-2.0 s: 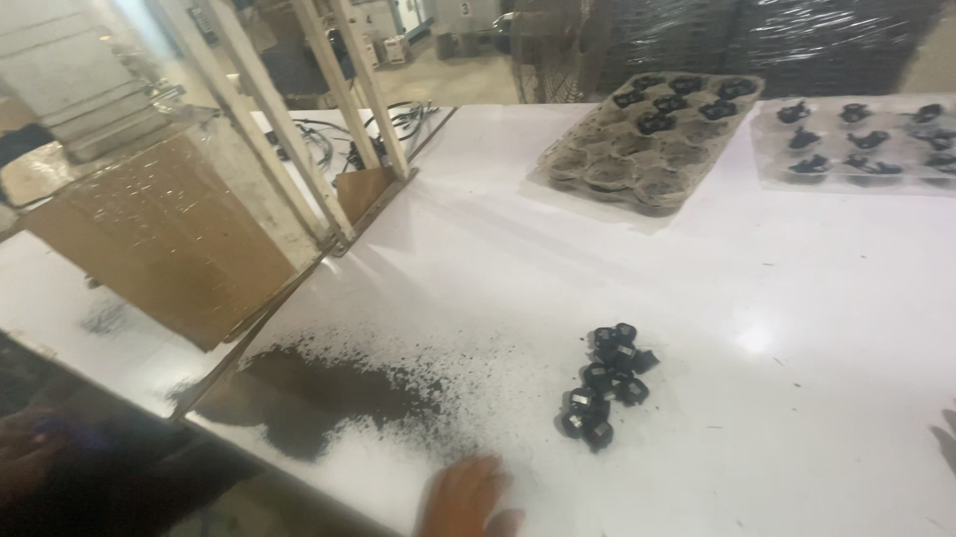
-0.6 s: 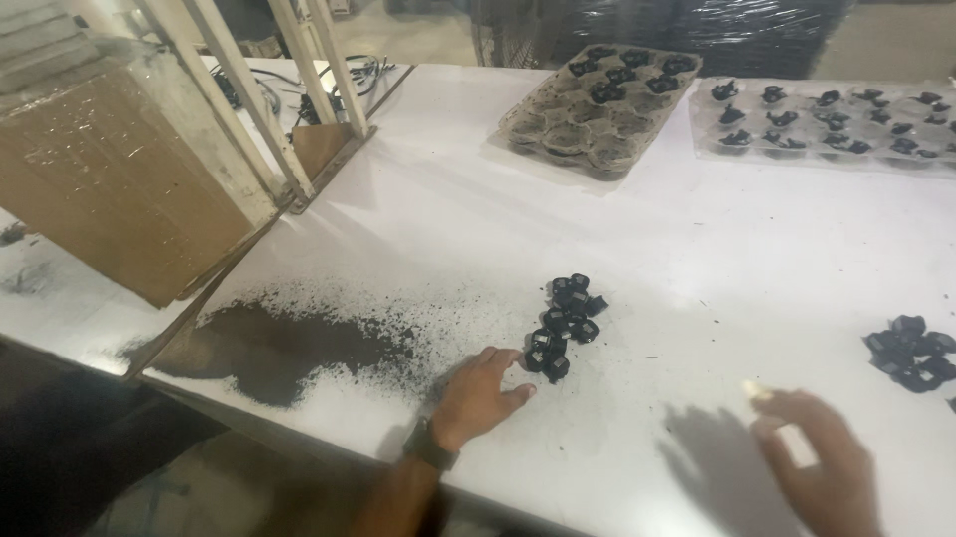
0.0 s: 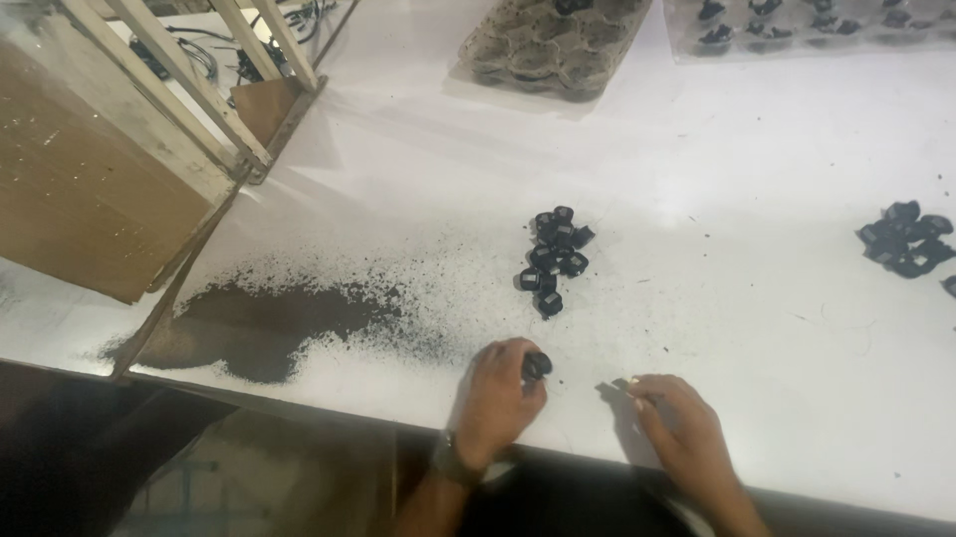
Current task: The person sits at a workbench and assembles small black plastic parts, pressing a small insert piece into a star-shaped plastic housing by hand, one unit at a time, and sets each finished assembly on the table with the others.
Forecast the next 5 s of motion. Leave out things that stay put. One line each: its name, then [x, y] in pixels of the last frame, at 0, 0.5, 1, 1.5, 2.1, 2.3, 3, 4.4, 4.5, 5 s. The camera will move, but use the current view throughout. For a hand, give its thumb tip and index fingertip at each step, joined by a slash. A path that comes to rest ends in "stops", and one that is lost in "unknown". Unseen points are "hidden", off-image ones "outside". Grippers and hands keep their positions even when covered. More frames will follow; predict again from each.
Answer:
small blade with cream taped handle: [626, 386] [616, 382] [601, 382] [625, 385] [611, 432] [607, 436] [609, 434] [606, 441] [606, 439] [624, 401]
small black plastic part: [536, 365] [584, 407] [585, 402] [594, 408] [592, 412] [593, 408] stops
left hand: [545, 383]/[539, 359] [588, 433]/[570, 379] [579, 411]/[568, 406] [540, 443]/[538, 403] [580, 428]/[577, 405] [581, 422]/[576, 405] [582, 423]/[581, 411] [574, 415]/[574, 406] [573, 416]/[574, 406] [556, 401]/[554, 397]
right hand: [639, 404]/[633, 393] [611, 432]/[606, 384] [585, 427]/[590, 387] [616, 421]/[618, 386] [605, 439]/[615, 421] [601, 440]/[605, 419] [600, 439]/[604, 414] [602, 442]/[598, 422] [602, 443]/[598, 422] [620, 428]/[619, 409]

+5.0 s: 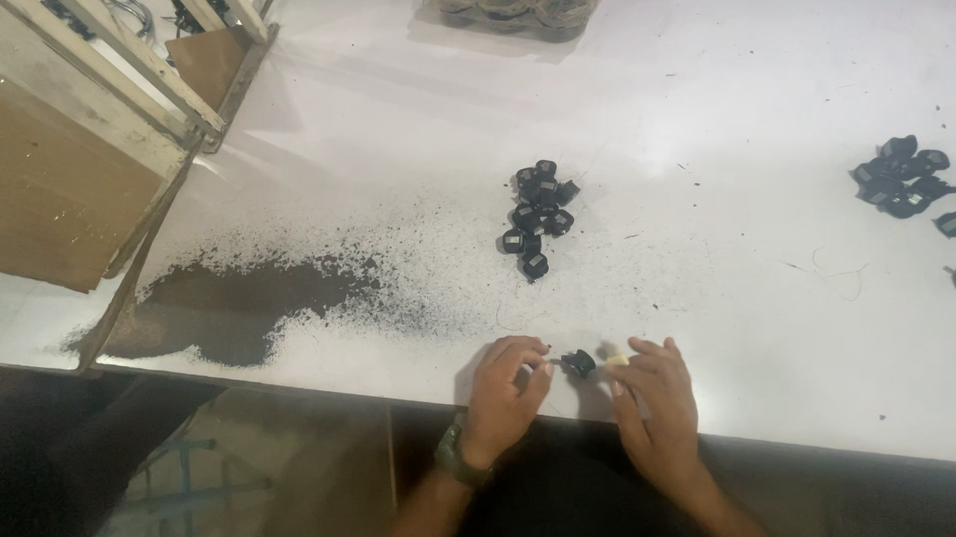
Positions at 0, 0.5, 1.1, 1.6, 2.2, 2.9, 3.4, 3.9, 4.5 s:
small blade with cream taped handle: [614, 359] [602, 348] [593, 351] [592, 355] [597, 353] [603, 404] [606, 404] [762, 317] [723, 318]
small black plastic part: [578, 362] [581, 368] [580, 376] [576, 379] [580, 375] [587, 380] [585, 376] [749, 275] [883, 203]
left hand: [545, 363]/[543, 359] [561, 376]/[555, 364] [569, 389]/[567, 380] [557, 379]/[555, 370] [559, 384]/[554, 375] [572, 386]/[566, 389] [570, 388]/[564, 386] [567, 382]/[564, 378] [486, 288]/[472, 270]
right hand: [611, 386]/[610, 368] [586, 390]/[597, 358] [587, 400]/[590, 364] [584, 403]/[588, 368] [589, 398]/[594, 365] [594, 402]/[600, 385] [595, 402]/[597, 386] [748, 333]/[758, 324] [722, 338]/[723, 328]

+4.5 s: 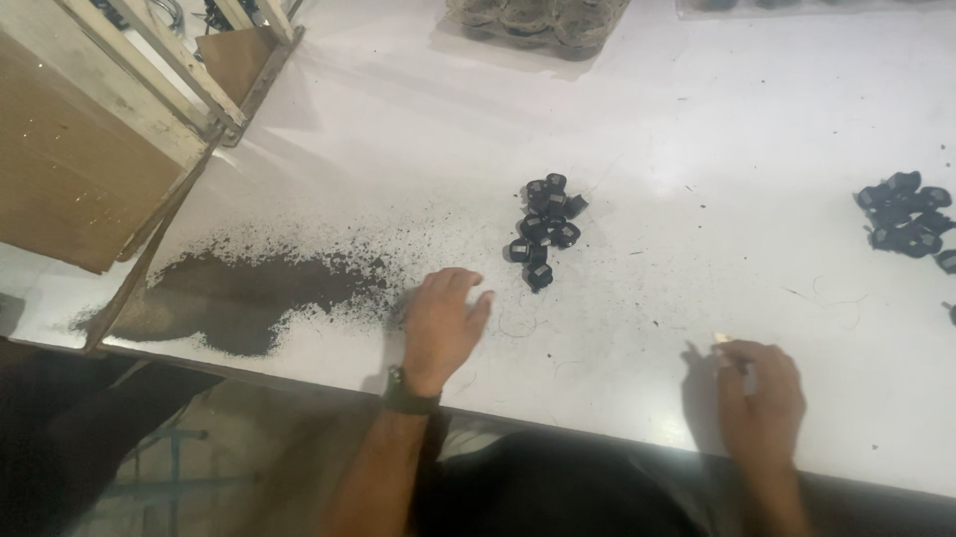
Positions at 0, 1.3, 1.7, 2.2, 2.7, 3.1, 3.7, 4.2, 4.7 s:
small blade with cream taped handle: [720, 340] [600, 358] [597, 364] [610, 368] [606, 399] [602, 418] stops
small black plastic part: [538, 276] hidden [589, 391] [587, 382] stops
left hand: [489, 295]/[477, 277] [590, 375]/[581, 365] [571, 405]/[588, 378] [568, 404]/[570, 389] [570, 400]/[566, 391] [573, 401]/[568, 391] [575, 411]/[571, 400] [573, 398]/[567, 389] [571, 394]/[569, 387]
right hand: [718, 360]/[719, 350] [588, 399]/[598, 364] [585, 409]/[596, 367] [588, 405]/[605, 381] [604, 410]/[612, 391] [598, 422]/[603, 405] [591, 414]/[597, 397] [588, 413]/[594, 400] [593, 422]/[595, 409]

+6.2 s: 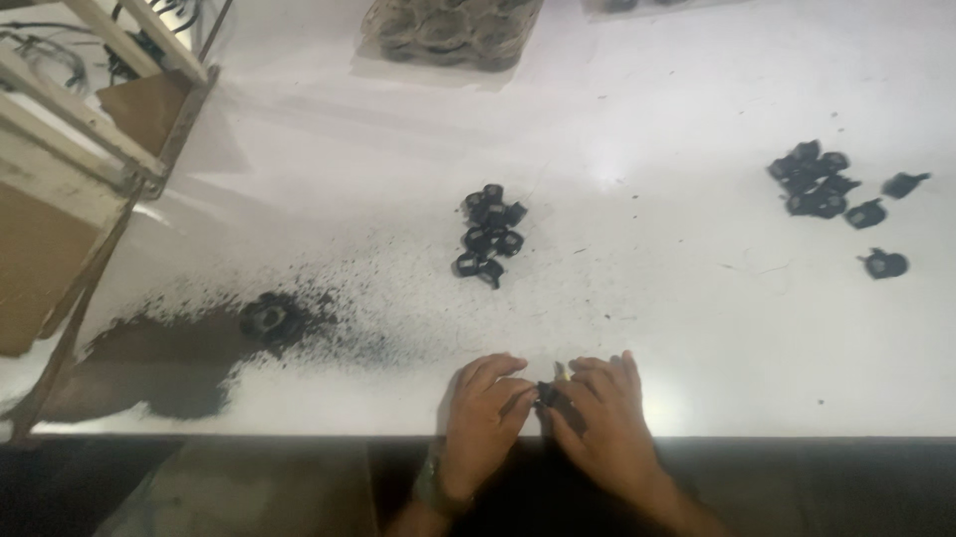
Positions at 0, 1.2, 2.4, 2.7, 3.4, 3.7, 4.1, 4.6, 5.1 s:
small blade with cream taped handle: [568, 370] [566, 377] [560, 379] [565, 379] [555, 418] [556, 421] [560, 422] [565, 425] [567, 415]
left hand: [533, 395]/[529, 387] [531, 412]/[531, 398] [519, 408]/[518, 402] [519, 408]/[515, 399] [525, 407]/[522, 392] [527, 407]/[524, 399] [524, 408]/[523, 401] [533, 416]/[525, 404] [538, 412]/[531, 399]
right hand: [556, 416]/[558, 384] [555, 421]/[562, 390] [555, 423]/[555, 397] [556, 421]/[559, 393] [553, 426]/[558, 404] [553, 425]/[557, 404] [554, 426]/[557, 408] [556, 425]/[558, 410] [563, 421]/[566, 406]

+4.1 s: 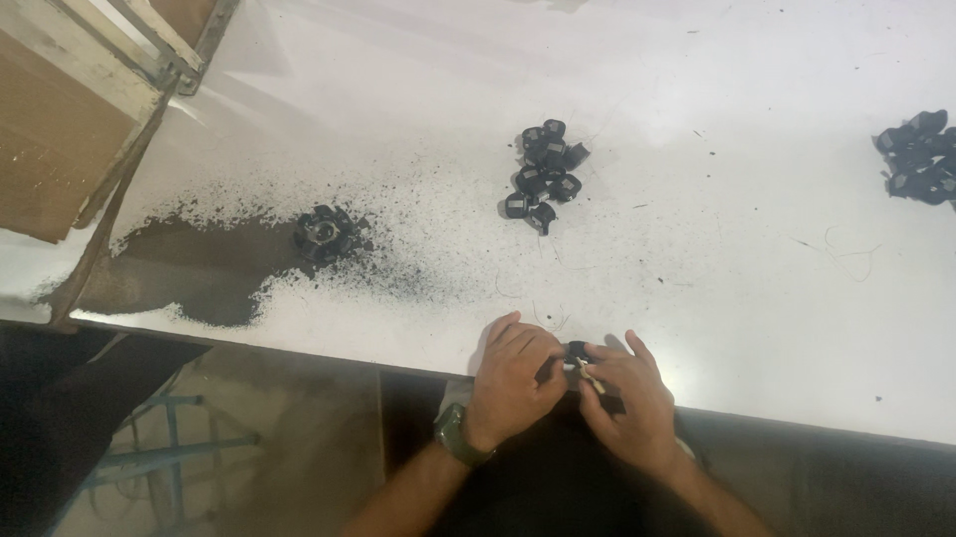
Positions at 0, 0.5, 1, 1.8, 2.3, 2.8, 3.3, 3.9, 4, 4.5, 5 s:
small blade with cream taped handle: [593, 380] [597, 383] [601, 374] [600, 373] [600, 375] [600, 368] [592, 366] [594, 369] [594, 367] [605, 364] [606, 331]
left hand: [559, 361]/[558, 354] [567, 370]/[560, 357] [571, 367]/[565, 353] [573, 368]/[567, 357] [573, 367]/[569, 357] [572, 367]/[568, 356] [570, 367]/[568, 357] [571, 367]/[568, 355] stops
right hand: [586, 383]/[593, 366] [587, 382]/[593, 368] [596, 379]/[603, 365] [597, 379]/[600, 368] [595, 378]/[600, 367] [602, 375]/[606, 361] [594, 378]/[598, 365] [596, 377]/[604, 364] [595, 376]/[601, 363] [612, 373]/[613, 363] [598, 378]/[605, 341]

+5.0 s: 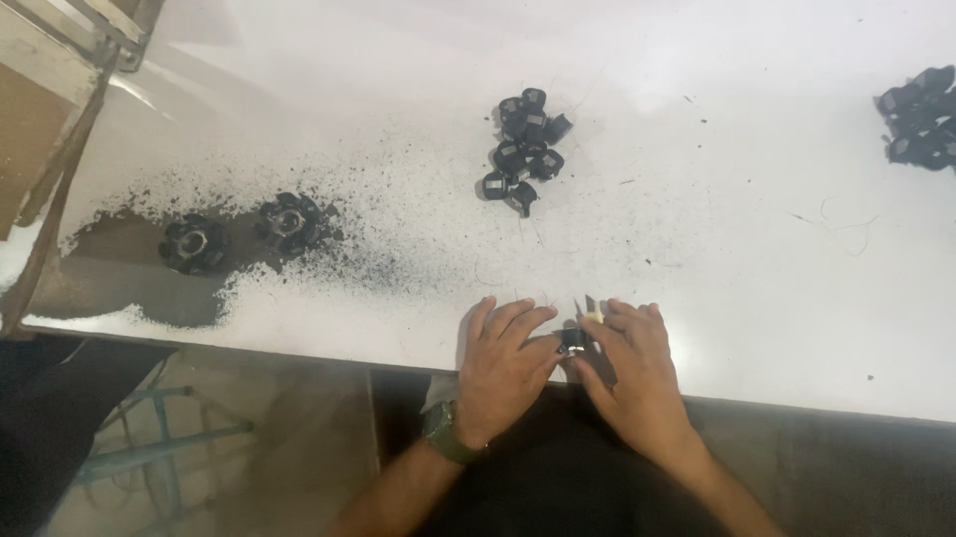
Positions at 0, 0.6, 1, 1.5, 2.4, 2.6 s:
small blade with cream taped handle: [592, 315] [690, 277] [668, 288] [565, 305] [598, 315] [597, 310]
small black plastic part: [574, 339] [874, 191] [926, 175] stops
small black plastic part: [494, 185] [494, 183] [504, 291] [551, 341] [576, 335] [571, 335]
left hand: [563, 354]/[559, 340] [500, 204]/[489, 162] [499, 301]/[509, 273] [533, 358]/[557, 334] [553, 353]/[556, 336] [554, 349]/[550, 332]
right hand: [585, 364]/[591, 326] [687, 307]/[692, 296] [660, 319]/[663, 304] [562, 357]/[564, 314] [574, 353]/[596, 329] [579, 355]/[599, 331]

